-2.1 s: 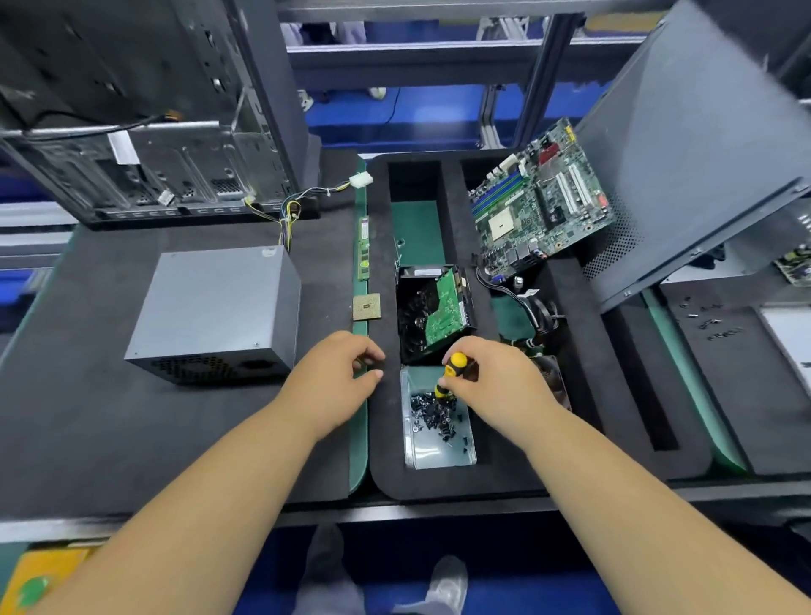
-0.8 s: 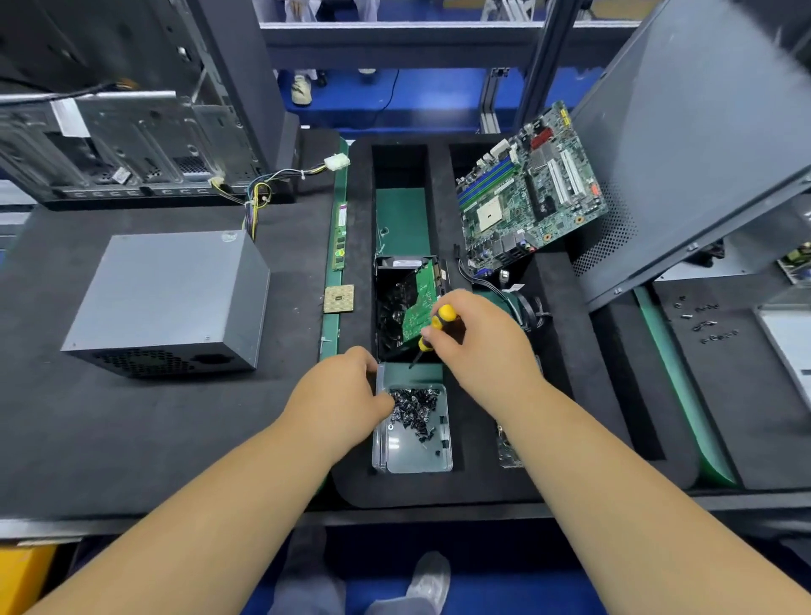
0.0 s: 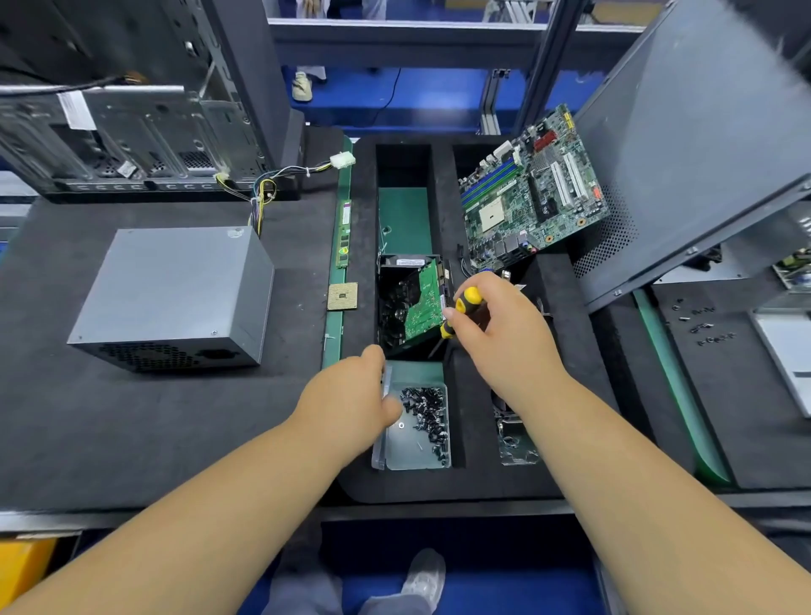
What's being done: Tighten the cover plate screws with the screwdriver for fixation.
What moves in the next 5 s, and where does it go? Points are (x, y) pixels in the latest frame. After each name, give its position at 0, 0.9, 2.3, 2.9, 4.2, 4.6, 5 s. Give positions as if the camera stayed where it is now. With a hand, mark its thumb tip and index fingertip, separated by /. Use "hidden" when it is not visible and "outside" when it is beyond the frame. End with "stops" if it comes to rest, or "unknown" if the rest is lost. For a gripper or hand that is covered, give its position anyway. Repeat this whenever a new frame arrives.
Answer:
yellow and black screwdriver: (455, 320) (458, 319) (463, 306) (463, 301) (325, 132) (77, 47) outside
clear plastic box of screws: (414, 427) (431, 430) stops
small black screw: hidden hidden hidden hidden (231, 223) (87, 149) (13, 149)
left hand: (388, 395)/(379, 371) (395, 435)/(400, 424) (417, 402)/(425, 404) (405, 400)/(414, 408) (226, 225)/(232, 223) (78, 157)/(78, 147) (10, 152)/(12, 139)
right hand: (449, 310)/(463, 311) (453, 312)/(462, 306) (456, 302)/(467, 297) (457, 296)/(466, 290) (350, 97)/(360, 100) outside outside

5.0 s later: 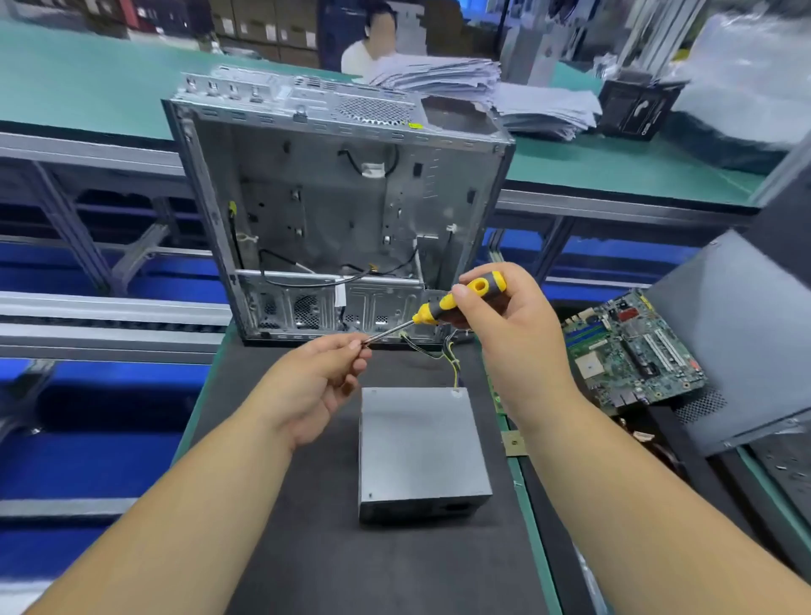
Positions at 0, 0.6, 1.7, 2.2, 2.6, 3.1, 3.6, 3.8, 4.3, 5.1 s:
yellow and black screwdriver: (437, 309) (413, 323) (448, 327) (490, 346) (470, 375) (406, 443) (397, 451) (393, 454) (384, 454) (380, 456)
small black screw: (365, 344) (352, 351) (404, 365) (443, 380) (420, 416) (363, 500) stops
left hand: (360, 345)/(369, 338) (351, 354)/(357, 350) (376, 410)/(376, 384) (369, 388)/(367, 393) (370, 420)/(373, 389) (363, 513)/(373, 493) (371, 503)/(371, 494) stops
right hand: (459, 289)/(462, 283) (432, 304)/(433, 295) (464, 315)/(456, 294) (504, 335)/(500, 313) (487, 363)/(481, 340) (425, 419)/(412, 399) (410, 430)/(395, 412) (407, 433)/(390, 416) (388, 434)/(382, 423) (363, 418)/(380, 406)

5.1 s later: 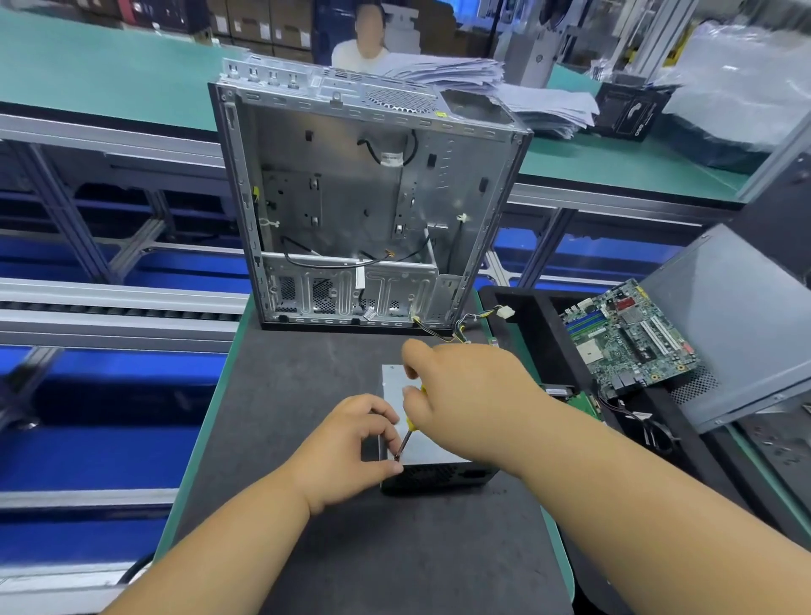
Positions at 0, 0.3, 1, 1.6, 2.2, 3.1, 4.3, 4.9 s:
yellow and black screwdriver: (416, 413) (420, 417) (418, 412) (421, 419) (423, 434) (420, 436) (409, 409) (418, 419)
right hand: (401, 379)/(414, 370) (403, 371)/(440, 380) (426, 395)/(415, 387) (403, 411)/(416, 403) (414, 407)/(433, 400) (415, 396)/(433, 389) (400, 400)/(407, 386) (406, 385)/(401, 361)

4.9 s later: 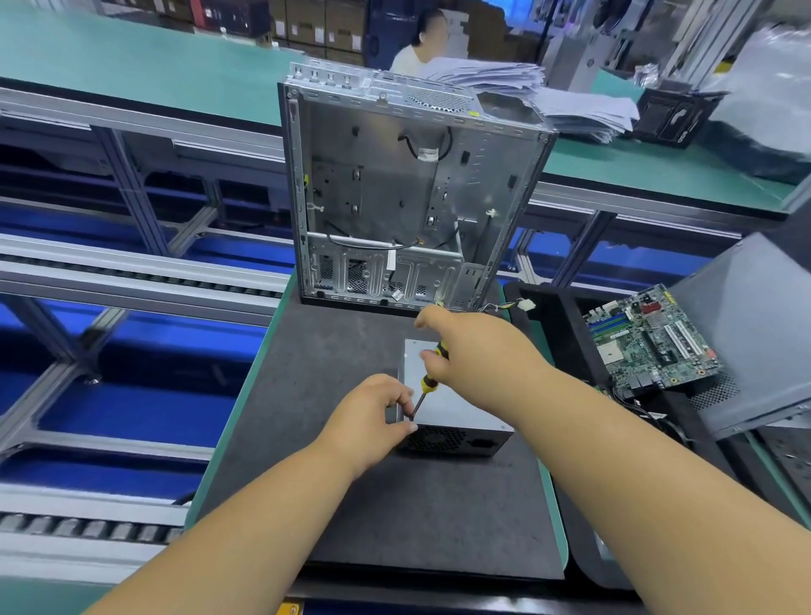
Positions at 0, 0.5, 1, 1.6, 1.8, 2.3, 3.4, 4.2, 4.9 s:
right hand: (423, 345)/(421, 326) (418, 342)/(432, 343) (424, 342)/(430, 338) (422, 348)/(422, 332) (406, 342)/(445, 346) (421, 339)/(459, 361) (427, 361)/(433, 345) (428, 362)/(435, 346) (419, 339)/(462, 362)

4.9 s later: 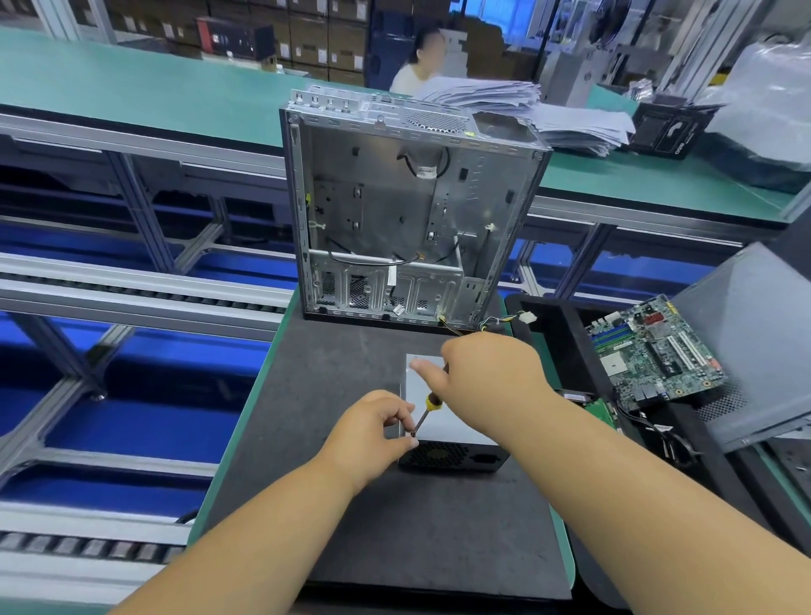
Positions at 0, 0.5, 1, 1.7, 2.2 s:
yellow and black screwdriver: (435, 397) (432, 392) (428, 391) (436, 396) (555, 382)
left hand: (415, 442)/(414, 433) (413, 444)/(413, 432) (412, 444)/(412, 432) (417, 442)/(416, 434) (411, 429)/(411, 396)
right hand: (418, 355)/(461, 377) (429, 372)/(423, 357) (421, 376)/(432, 366) (426, 360)/(459, 368) (545, 407)/(550, 401)

